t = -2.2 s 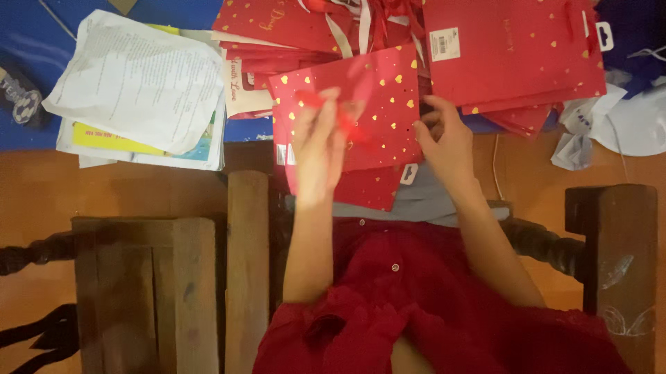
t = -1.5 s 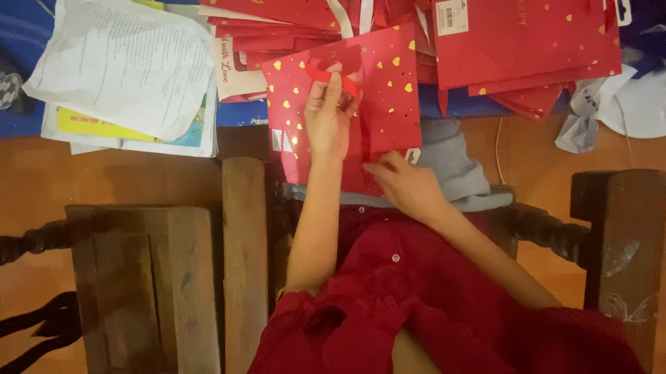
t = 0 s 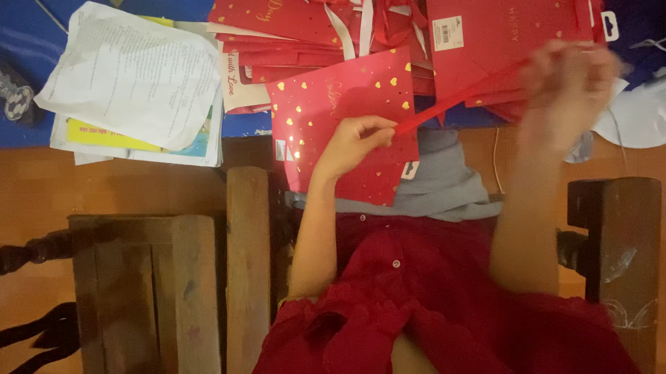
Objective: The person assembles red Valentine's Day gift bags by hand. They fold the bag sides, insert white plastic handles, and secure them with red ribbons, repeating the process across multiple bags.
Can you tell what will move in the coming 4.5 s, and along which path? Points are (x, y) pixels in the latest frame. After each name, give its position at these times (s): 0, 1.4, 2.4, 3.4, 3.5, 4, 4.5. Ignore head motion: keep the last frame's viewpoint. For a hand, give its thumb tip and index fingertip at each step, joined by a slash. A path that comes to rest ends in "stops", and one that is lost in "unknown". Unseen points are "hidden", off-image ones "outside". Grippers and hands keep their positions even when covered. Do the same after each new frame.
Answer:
red ribbon handle: (458, 99) (440, 109) (410, 136) (401, 140) (400, 140) (377, 126) (386, 123)
left hand: (390, 133)/(396, 128) (406, 126)/(388, 112) (386, 134)/(386, 120) (388, 142)/(387, 134) (387, 139)/(385, 133) (357, 120)/(362, 123) (381, 131)/(382, 110)
right hand: (575, 53)/(574, 59) (430, 107)/(430, 104) (406, 137)/(408, 131) (401, 140)/(401, 133) (402, 141)/(401, 135) (403, 131)/(399, 127) (412, 123)/(410, 126)

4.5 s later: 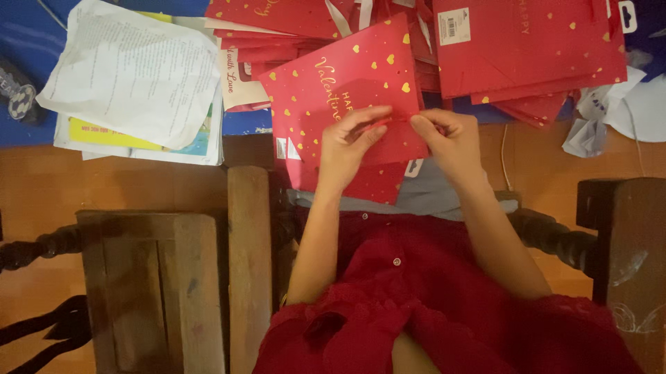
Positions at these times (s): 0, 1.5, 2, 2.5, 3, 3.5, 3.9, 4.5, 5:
red Valentine's gift bag with gold hearts: (343, 99) (335, 103) (342, 112) (344, 124) (343, 127) (339, 125) stops
red ribbon handle: (389, 119) (366, 116) (342, 119) (336, 118) (354, 109) (372, 118) (376, 116) (371, 119) (378, 112)
left hand: (384, 128)/(385, 106) (369, 114)/(368, 114) (341, 111)/(342, 109) (338, 106)/(342, 89) (368, 116)/(368, 100) (380, 121)/(379, 105) (377, 117)/(380, 112) (376, 114)/(373, 117) (377, 111)/(377, 113)
right hand: (417, 120)/(414, 122) (407, 120)/(408, 115) (410, 118)/(413, 111) (412, 133)/(416, 129) (409, 139)/(415, 130) (399, 123)/(405, 100) (401, 125)/(404, 97) (400, 124)/(402, 97) (396, 130)/(393, 102)

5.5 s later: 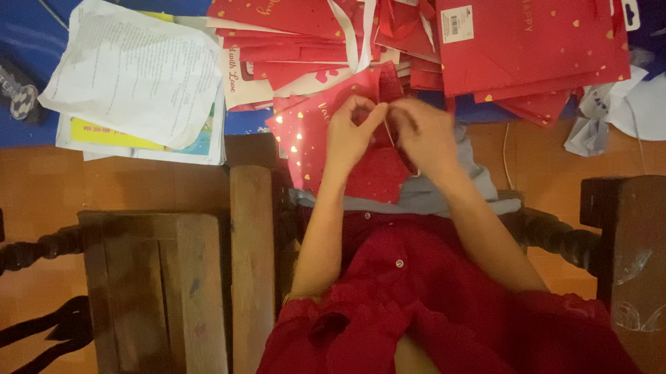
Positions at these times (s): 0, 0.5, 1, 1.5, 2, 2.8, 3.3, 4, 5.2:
red Valentine's gift bag with gold hearts: (337, 130) (336, 129) (341, 128) (344, 139) (351, 129) (436, 63) (502, 37) (510, 32) (510, 32)
red Valentine's gift bag with gold hearts: (368, 188) (368, 188) (368, 188) (368, 188) (368, 188) (368, 188) (345, 149) (331, 134) (338, 125)
red ribbon handle: (383, 108) (383, 105) (424, 91) (411, 108) (361, 105) (474, 55) (576, 9) stops
red ribbon handle: hidden hidden hidden hidden hidden hidden hidden (404, 41) (409, 62)
left hand: (383, 109)/(375, 115) (379, 105)/(380, 111) (377, 102)/(373, 104) (384, 117)/(376, 120) (361, 121)/(346, 143) (383, 117)/(385, 109) (409, 155)/(390, 122) (385, 157)/(366, 121) (376, 140)/(382, 131)
right hand: (398, 111)/(395, 103) (389, 116)/(391, 102) (457, 82)/(451, 72) (420, 107)/(401, 104) (399, 165)/(399, 156) (517, 91)/(540, 57) (520, 71)/(530, 42) (414, 67)/(417, 51) (401, 136)/(397, 119)

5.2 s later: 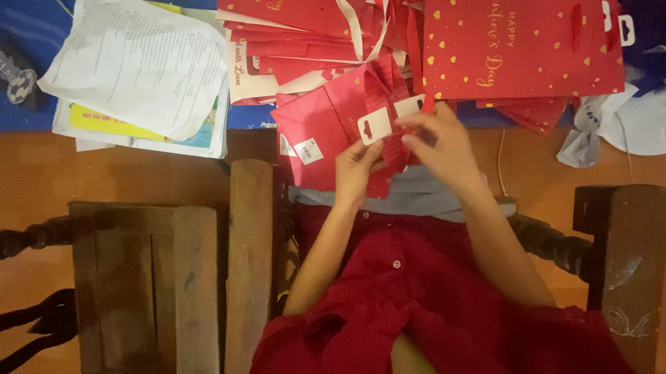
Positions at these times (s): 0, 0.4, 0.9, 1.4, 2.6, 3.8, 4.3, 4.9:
red ribbon handle: (415, 68) (419, 79) (405, 75) (404, 81) (363, 133) (364, 128) (371, 125) (377, 132)
left hand: (378, 142)/(384, 135) (379, 143)/(385, 138) (380, 141)/(383, 138) (386, 145)/(384, 138) (363, 129)/(363, 128) (373, 119)/(372, 113) (377, 120)/(375, 114) (395, 133)/(379, 130)
right hand: (404, 139)/(401, 122) (397, 142)/(399, 132) (402, 142)/(408, 137) (400, 140)/(401, 133) (399, 142)/(403, 125) (404, 134)/(404, 109) (396, 143)/(395, 122) (398, 131)/(396, 121)

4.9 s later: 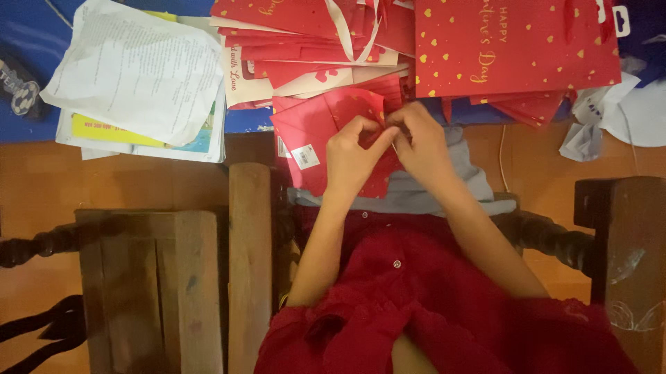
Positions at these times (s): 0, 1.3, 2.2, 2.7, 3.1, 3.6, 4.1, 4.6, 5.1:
red Valentine's gift bag with gold hearts: (335, 137) (343, 139) (344, 139) (342, 139) (353, 156) (362, 154) (387, 173) (341, 103) (339, 110)
red ribbon handle: (375, 131) (400, 112) (413, 111) (391, 134) (385, 131) (366, 135) hidden hidden hidden
left hand: (392, 131)/(376, 129) (385, 122)/(382, 123) (383, 123)/(382, 123) (383, 133)/(370, 136) (379, 150)/(364, 157) (370, 156)/(357, 159) (360, 194)/(351, 185) (390, 134)/(374, 124) (391, 147)/(376, 125)
right hand: (395, 130)/(393, 119) (415, 116)/(416, 114) (428, 111)/(435, 107) (402, 144)/(400, 134) (405, 184)/(401, 175) (423, 156)/(413, 111) (430, 152)/(426, 130) (396, 148)/(389, 148) (398, 151)/(388, 143)

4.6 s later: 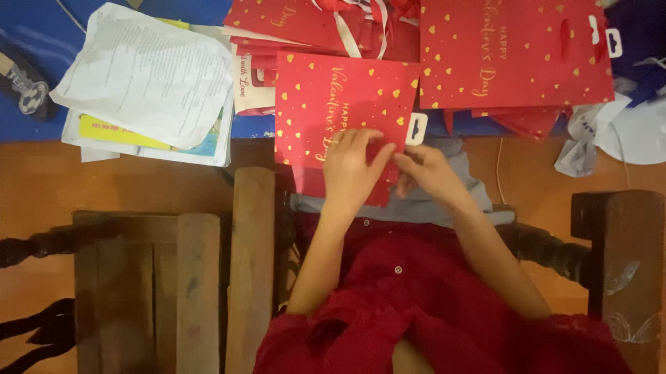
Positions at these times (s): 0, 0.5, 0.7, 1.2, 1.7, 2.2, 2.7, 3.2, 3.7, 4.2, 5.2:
red Valentine's gift bag with gold hearts: (346, 112) (343, 120) (335, 128) (328, 134) (328, 132) stops
red ribbon handle: hidden hidden hidden (379, 49) (390, 48) (382, 94) (373, 142) (374, 140) (350, 134) (354, 134) (342, 137)
left hand: (393, 143)/(378, 133) (393, 157)/(379, 135) (381, 154)/(370, 137) (369, 156)/(360, 141) (369, 153)/(361, 137) (371, 153)/(363, 142) (360, 143)/(362, 140) (369, 145)/(369, 135) (341, 128)/(344, 125) (345, 129)/(349, 126) (360, 141)/(361, 136)
right hand: (398, 158)/(391, 158) (400, 161)/(390, 153) (413, 132)/(401, 121) (397, 62)/(377, 53) (402, 53)/(397, 42) (476, 94)/(480, 83) (378, 142)/(381, 139) (380, 141)/(381, 139) (380, 143)/(382, 140) (379, 143)/(382, 139) (384, 137)/(385, 139)

